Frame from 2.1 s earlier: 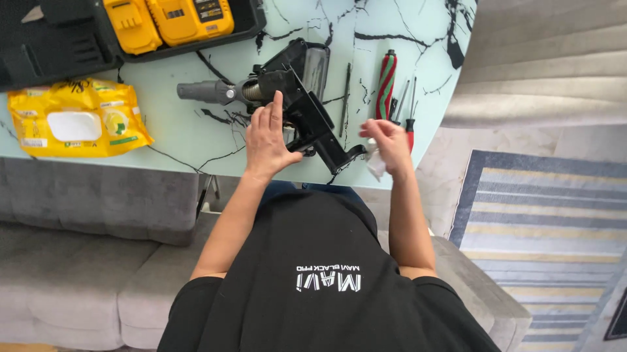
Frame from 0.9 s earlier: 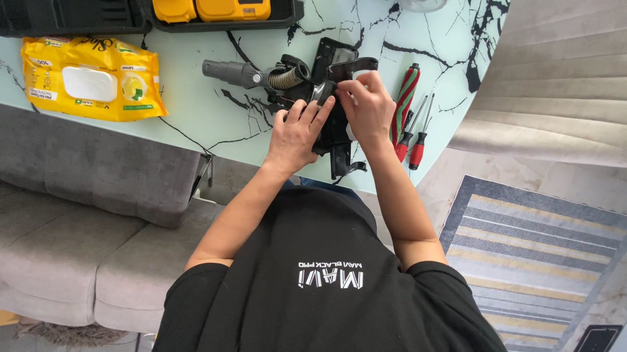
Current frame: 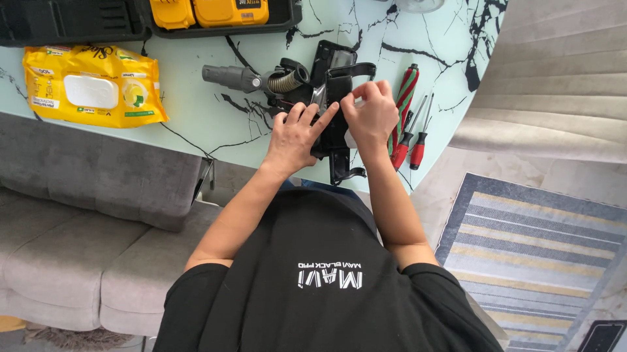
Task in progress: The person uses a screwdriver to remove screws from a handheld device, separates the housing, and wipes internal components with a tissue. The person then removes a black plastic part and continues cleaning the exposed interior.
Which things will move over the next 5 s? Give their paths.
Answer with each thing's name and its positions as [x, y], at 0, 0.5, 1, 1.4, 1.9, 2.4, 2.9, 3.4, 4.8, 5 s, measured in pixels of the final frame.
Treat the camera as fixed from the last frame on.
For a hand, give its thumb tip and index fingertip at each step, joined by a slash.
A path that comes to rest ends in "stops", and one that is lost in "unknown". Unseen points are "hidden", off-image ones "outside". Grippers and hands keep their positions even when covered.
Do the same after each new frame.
black plastic housing cover: [335, 122] [336, 123] [308, 121] [232, 136] [240, 119] [233, 117] stops
white wipe: [351, 135] [351, 141] [387, 145] [345, 168] [342, 167] [282, 144] [254, 73] [284, 83] [303, 119] [306, 125]
left hand: [307, 154]/[335, 103] [307, 158]/[330, 102] [298, 160]/[285, 104] [259, 160]/[205, 141] [259, 151]/[210, 115] [232, 97]/[204, 57] [221, 84]/[220, 62] [253, 94]/[252, 47] [262, 87]/[267, 60] [260, 87]/[265, 60]
right hand: [349, 97]/[356, 98] [346, 95]/[338, 84] [401, 96]/[399, 94] [320, 148]/[325, 113] [321, 140]/[329, 106] [275, 104]/[276, 96] [253, 78]/[247, 61] [291, 83]/[289, 63] [312, 122]/[310, 104] [312, 128]/[308, 120]

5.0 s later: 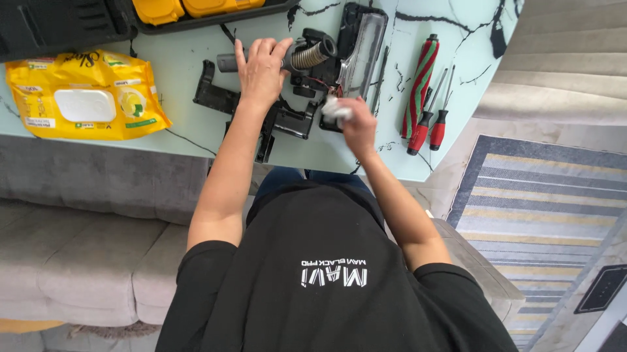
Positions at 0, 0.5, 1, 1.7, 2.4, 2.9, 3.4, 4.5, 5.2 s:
white wipe: [335, 110] hidden hidden hidden hidden hidden [334, 119] [333, 115] [354, 115]
left hand: [282, 71]/[287, 41] [325, 121]/[327, 112] [328, 129]/[324, 104] [329, 128]/[318, 111] [328, 128]/[319, 113] [327, 125]/[318, 108] [324, 123]/[314, 109] [325, 117]/[318, 104] [332, 99]/[324, 95]
right hand: [342, 111]/[338, 104] [345, 134]/[343, 115] [333, 119]/[341, 110] [335, 115]/[346, 115] [343, 102]/[341, 95] [324, 115]/[344, 110] [317, 114]/[331, 95] [322, 109]/[331, 98] [343, 111]/[347, 100]

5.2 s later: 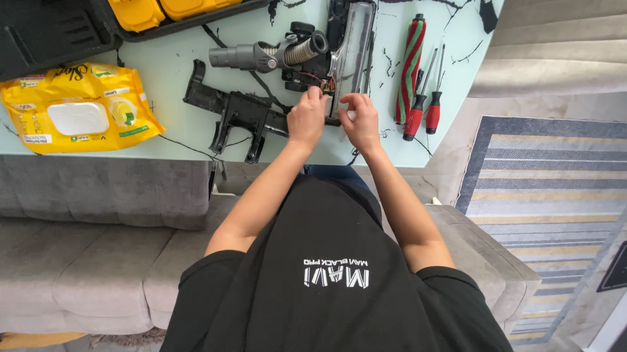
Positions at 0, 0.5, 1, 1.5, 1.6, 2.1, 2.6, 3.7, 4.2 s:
white wipe: [350, 114] [333, 117] [343, 104] [343, 103] [345, 104] [316, 107] [301, 104] [274, 121] hidden
grey vacuum neck with ribbed hose: [265, 57] [265, 57] [265, 57] [265, 57] [265, 57] [265, 57] [268, 55] [226, 64] [225, 59]
left hand: [327, 100]/[318, 96] [319, 82]/[324, 77] [327, 82]/[325, 87] [326, 78]/[322, 81] [324, 76]/[327, 76] [302, 84]/[295, 74] [266, 70]/[273, 44] [228, 69]/[227, 59] [259, 133]/[215, 103]
right hand: [338, 111]/[341, 100] [329, 97]/[332, 81] [332, 101]/[338, 85] [336, 100]/[340, 87] [336, 101]/[341, 88] [312, 89]/[313, 78] [296, 85]/[296, 76] [277, 95]/[274, 93] [336, 118]/[371, 89]

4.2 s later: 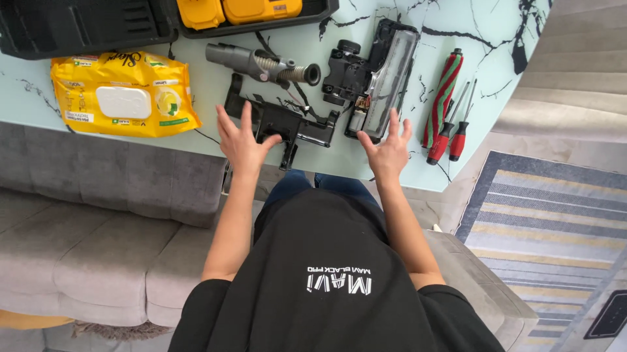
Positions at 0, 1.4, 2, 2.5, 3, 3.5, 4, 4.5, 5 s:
black plastic housing cover: [278, 121] [278, 121] [302, 121] stops
grey vacuum neck with ribbed hose: [263, 65] [285, 69] [288, 74] stops
vacuum head with clear window: [380, 81] [392, 86] [392, 86] [391, 89] [393, 91] [392, 90] [387, 89] stops
left hand: [283, 137]/[247, 104] [312, 100]/[307, 70] [323, 149]/[326, 123] [355, 135]/[374, 118] [366, 124]/[385, 113] [373, 127]/[380, 124] [378, 121]/[379, 123] [375, 117]/[372, 121] [361, 122]/[367, 102]
right hand: [358, 132]/[395, 109] [377, 137]/[403, 120] [373, 139]/[398, 121] [381, 144]/[393, 130] [385, 143]/[385, 136] [389, 141]/[385, 138] [387, 142]/[383, 138] [383, 141]/[381, 139] [398, 142]/[405, 133]

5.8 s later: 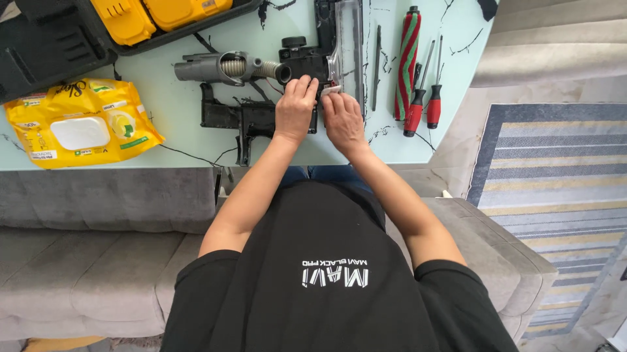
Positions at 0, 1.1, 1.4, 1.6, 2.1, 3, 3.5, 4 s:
white wipe: [331, 90] [333, 117] [335, 116] [329, 79] [345, 98] [306, 131] [254, 142] [271, 149]
left hand: [314, 101]/[314, 79] [314, 107]/[317, 82] [313, 105]/[316, 80] [321, 100]/[318, 85] [291, 102]/[292, 89] [255, 150]/[228, 142] [249, 149]/[258, 144] [265, 134]/[273, 149]
right hand: [323, 107]/[323, 92] [331, 136]/[325, 130] [345, 131]/[337, 123] [337, 94]/[328, 89] [354, 74]/[355, 94] [300, 139]/[314, 138] [250, 187]/[234, 167] [266, 190]/[258, 180]

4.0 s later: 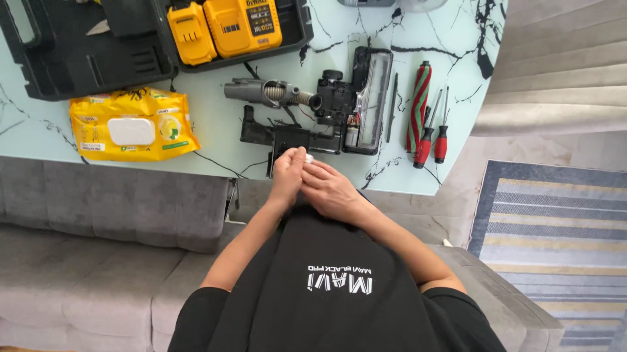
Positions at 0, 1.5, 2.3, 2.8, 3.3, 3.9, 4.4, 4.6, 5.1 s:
white wipe: [308, 158] [355, 63] [341, 145] [333, 160] [336, 159] [336, 162] [335, 166] stops
left hand: [303, 147]/[307, 161] [350, 63]/[348, 58] [338, 134]/[346, 126] [335, 143]/[339, 141] [337, 142]/[342, 141] [336, 145]/[341, 145] stops
right hand: [302, 191]/[296, 182] [365, 117]/[366, 102] [353, 144]/[350, 127] [379, 133]/[383, 130] [408, 109]/[406, 93] [407, 91]/[393, 84] [395, 96]/[391, 98] [394, 103]/[387, 103] [400, 122]/[411, 106]

